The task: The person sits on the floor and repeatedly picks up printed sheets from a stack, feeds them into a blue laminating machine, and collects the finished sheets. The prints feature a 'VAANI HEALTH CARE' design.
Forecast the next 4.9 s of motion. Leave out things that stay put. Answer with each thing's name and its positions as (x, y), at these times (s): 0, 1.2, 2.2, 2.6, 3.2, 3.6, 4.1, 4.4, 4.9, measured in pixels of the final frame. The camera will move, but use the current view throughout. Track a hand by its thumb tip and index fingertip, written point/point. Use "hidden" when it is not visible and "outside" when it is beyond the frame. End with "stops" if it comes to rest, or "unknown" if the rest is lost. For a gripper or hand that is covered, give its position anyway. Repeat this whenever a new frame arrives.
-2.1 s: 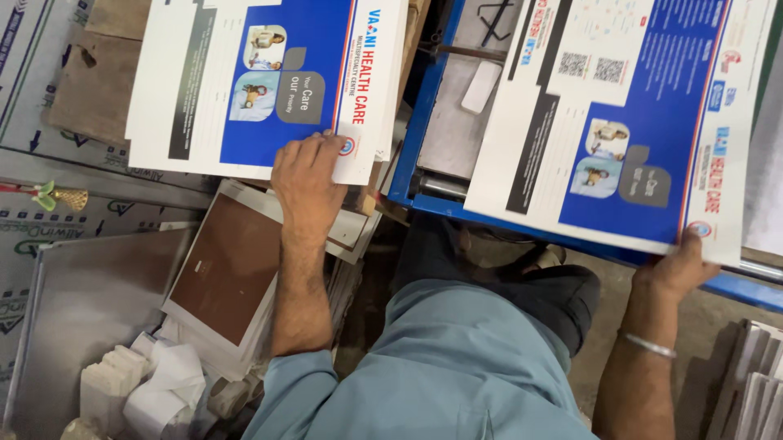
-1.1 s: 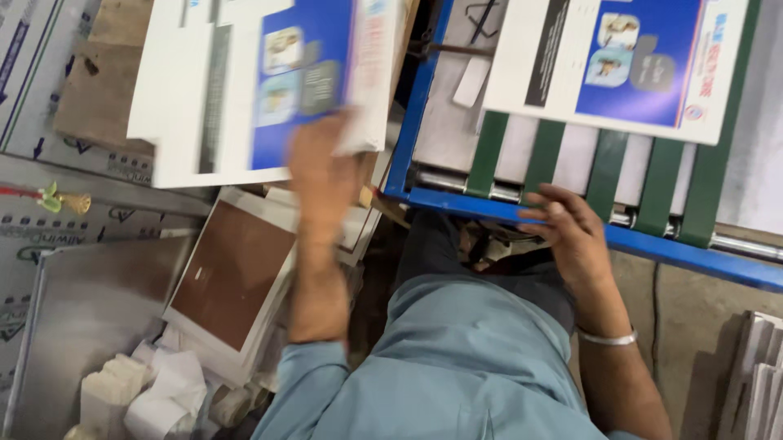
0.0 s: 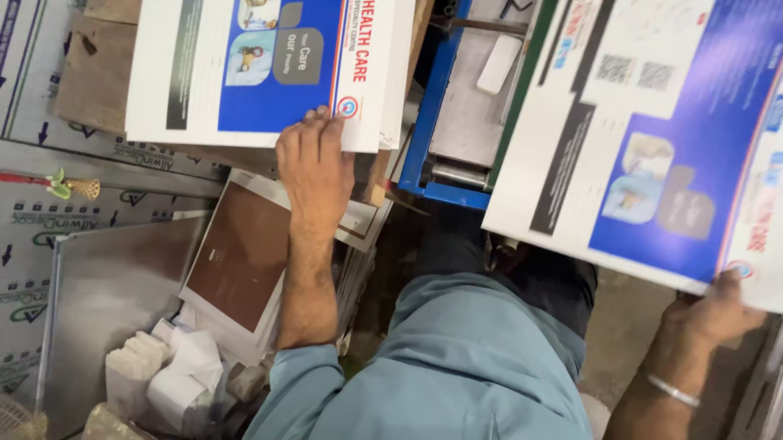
Vaani Health Care printed sheet: (661, 122) (647, 52) hidden hidden hidden hidden hidden hidden hidden
Vaani Health Care printed sheet: (259, 51) (256, 49) (644, 79) (656, 102) (647, 110) (665, 68) (665, 36) stops
Vaani Health Care printed sheet: hidden hidden (258, 54) (261, 53) (265, 42) (264, 40) (264, 40) (299, 51) (551, 85)
left hand: (349, 147)/(341, 116) (323, 148)/(324, 113) (352, 139)/(341, 96) (344, 153)/(340, 113) (342, 136)/(339, 122) (344, 135)/(337, 123) (324, 162)/(329, 124) (372, 167)/(386, 122) (401, 170)/(376, 113)
right hand: (731, 265)/(750, 252) (701, 224)/(696, 216) (753, 203)/(767, 194) (733, 239)/(759, 224) (707, 255)/(727, 244) (728, 194)/(736, 184) (686, 213)/(681, 204) (554, 200)/(541, 177) (671, 183)/(699, 153)

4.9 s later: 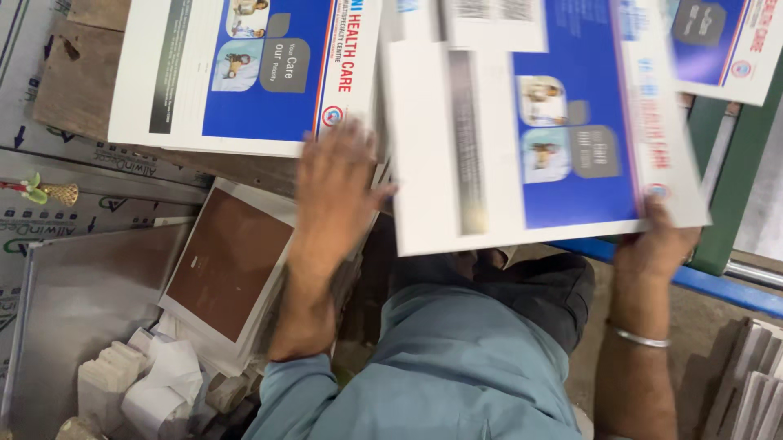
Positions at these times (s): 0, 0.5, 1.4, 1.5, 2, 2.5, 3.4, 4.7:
Vaani Health Care printed sheet: (538, 104) (637, 118) (637, 94) (636, 84) (653, 52) (653, 52) hidden hidden
Vaani Health Care printed sheet: (245, 55) (252, 66) (256, 57) (254, 58) (254, 53) (398, 81) (620, 140) (637, 63)
Vaani Health Care printed sheet: hidden hidden hidden hidden hidden (183, 53) (260, 61) (244, 54)
left hand: (395, 185)/(371, 131) (342, 156)/(344, 133) (339, 159)/(344, 135) (340, 161)/(343, 135) (317, 159)/(317, 128) (484, 239)/(485, 186) (342, 152)/(342, 131) (296, 155)/(298, 115)
right hand: (651, 194)/(676, 166) (721, 250)/(742, 236) (708, 207)/(717, 195) (705, 204)/(702, 194) (641, 227)/(636, 218) (501, 202)/(490, 184) (687, 281)/(709, 263) (625, 221)/(617, 208)

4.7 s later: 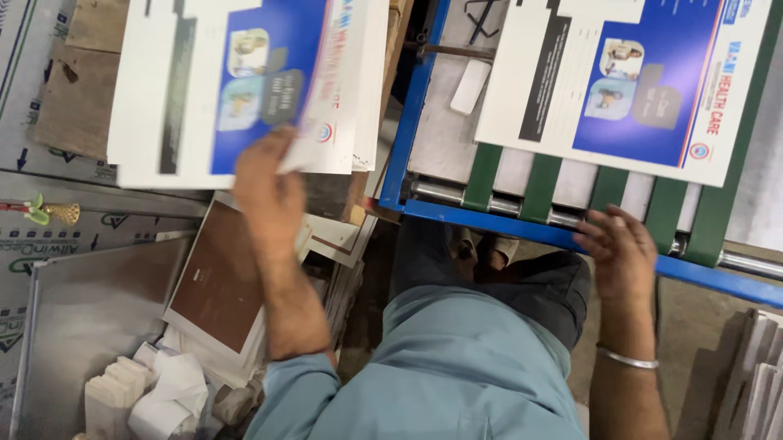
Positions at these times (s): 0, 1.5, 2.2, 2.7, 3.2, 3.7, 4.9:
Vaani Health Care printed sheet: (232, 73) (604, 140) (612, 89) (614, 56) (614, 56) (614, 56) hidden
Vaani Health Care printed sheet: (343, 104) (251, 73) (244, 79) (245, 78) (343, 96) (569, 98) (611, 87)
Vaani Health Care printed sheet: hidden hidden hidden hidden (153, 81) (153, 81) (246, 75)
left hand: (287, 168)/(287, 129) (324, 169)/(329, 142) (333, 162)/(328, 144) (316, 179)/(309, 143) (462, 228)/(460, 181) (348, 171)/(331, 124) (332, 167)/(335, 144)
right hand: (617, 219)/(609, 206) (679, 290)/(694, 271) (693, 211)/(700, 198) (645, 228)/(636, 219) (494, 219)/(482, 195) (684, 199)/(707, 179) (685, 200)/(700, 186)

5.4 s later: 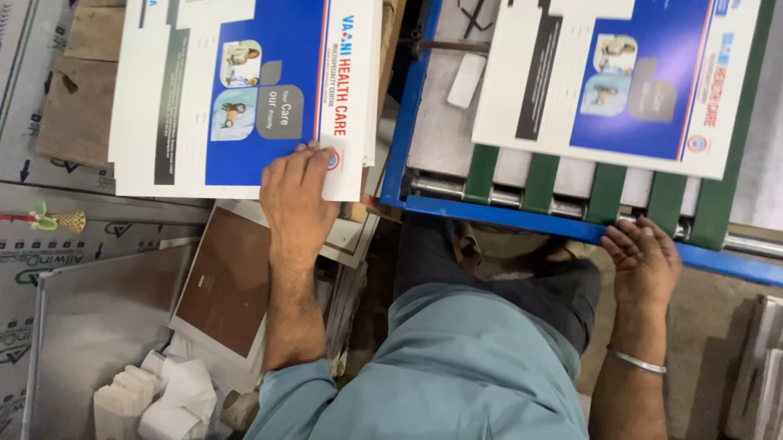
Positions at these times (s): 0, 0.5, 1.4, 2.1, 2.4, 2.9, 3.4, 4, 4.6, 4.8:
Vaani Health Care printed sheet: (245, 79) (264, 80) (525, 112) (613, 107) (626, 70) (611, 48) (611, 48) hidden hidden hidden
Vaani Health Care printed sheet: hidden hidden (257, 70) (254, 68) (254, 80) (232, 94) (409, 90) (632, 86) (619, 120) (620, 97)
Vaani Health Care printed sheet: hidden hidden hidden hidden hidden (323, 122) (323, 122) (245, 90) (255, 83) (253, 85)
left hand: (332, 174)/(330, 151) (347, 191)/(343, 146) (427, 220)/(408, 167) (337, 201)/(332, 165) (336, 209)/(341, 176) (263, 184)/(263, 155) (468, 244)/(457, 192) (342, 184)/(333, 148) (340, 176)/(332, 153) (342, 177)/(333, 154)
right hand: (651, 230)/(641, 220) (602, 229)/(590, 219) (636, 207)/(656, 180) (704, 238)/(727, 224) (703, 189)/(721, 172) (635, 192)/(627, 183) (546, 176)/(551, 146) (731, 197)/(738, 178) (703, 258)/(724, 243) (709, 226)/(733, 220)

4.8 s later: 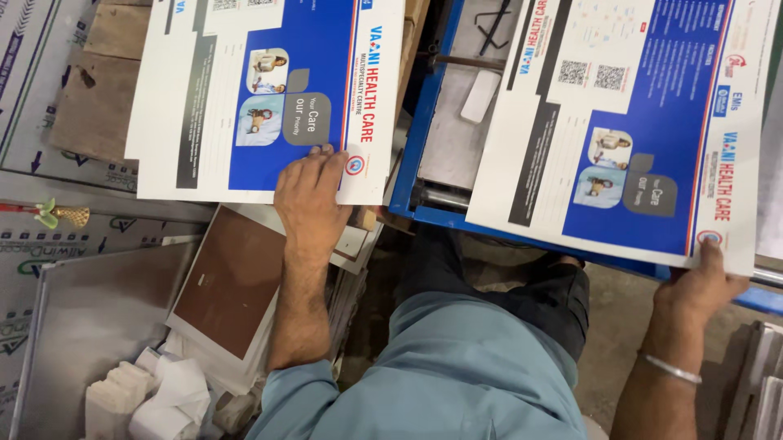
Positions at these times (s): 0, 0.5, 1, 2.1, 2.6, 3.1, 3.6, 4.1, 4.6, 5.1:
Vaani Health Care printed sheet: (626, 110) (629, 77) (632, 54) hidden hidden hidden hidden hidden hidden hidden
Vaani Health Care printed sheet: (269, 79) (263, 83) (338, 91) (631, 123) (625, 138) (627, 84) (648, 48) (648, 48) hidden hidden
Vaani Health Care printed sheet: hidden hidden (162, 79) (257, 79) (267, 78) (260, 77) (245, 78) (455, 96) (652, 95) (618, 156)
Vaani Health Care printed sheet: hidden hidden hidden hidden hidden hidden (341, 110) (341, 110) (257, 74) (267, 73)
left hand: (351, 175)/(343, 152) (349, 180)/(341, 154) (427, 213)/(432, 175) (352, 177)/(356, 149) (343, 182)/(345, 159) (344, 186)/(344, 159) (284, 165)/(284, 135) (450, 239)/(439, 186) (344, 180)/(346, 148) (345, 185)/(348, 150)
right hand: (710, 239)/(733, 235) (692, 217)/(690, 211) (511, 229)/(497, 203) (705, 271)/(735, 258) (693, 269)/(715, 256) (704, 219)/(694, 213) (611, 224)/(603, 208) (580, 198)/(587, 176) (737, 228)/(763, 217) (683, 296)/(704, 282)

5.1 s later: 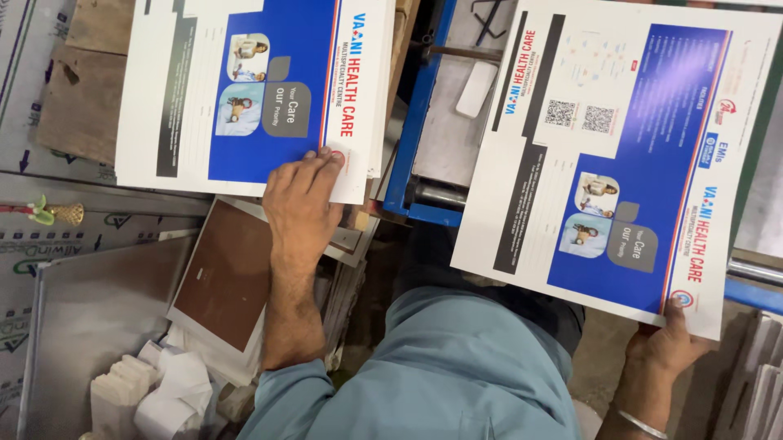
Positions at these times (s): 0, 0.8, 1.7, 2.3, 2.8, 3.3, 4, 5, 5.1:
Vaani Health Care printed sheet: (612, 156) (630, 82) (668, 44) hidden hidden hidden hidden hidden hidden
Vaani Health Care printed sheet: (251, 79) (246, 79) (440, 98) (638, 95) (613, 155) (628, 89) (620, 58) hidden hidden
Vaani Health Care printed sheet: hidden hidden (194, 86) (244, 85) (249, 80) (245, 77) (286, 86) (639, 115) (621, 129)
Vaani Health Care printed sheet: hidden hidden hidden hidden hidden hidden (119, 93) (240, 80) (242, 81)
left hand: (335, 191)/(337, 156) (336, 201)/(336, 159) (443, 243)/(434, 190) (334, 187)/(339, 157) (334, 187)/(339, 157) (334, 188)/(338, 157) (372, 198)/(382, 157) (335, 177)/(336, 153) (332, 181)/(336, 155)
right hand: (676, 296)/(696, 283) (686, 220)/(675, 212) (571, 198)/(571, 172) (717, 232)/(738, 217) (689, 297)/(704, 277) (700, 216)/(710, 202) (546, 227)/(532, 203) (731, 261)/(748, 236) (714, 276)/(729, 255)

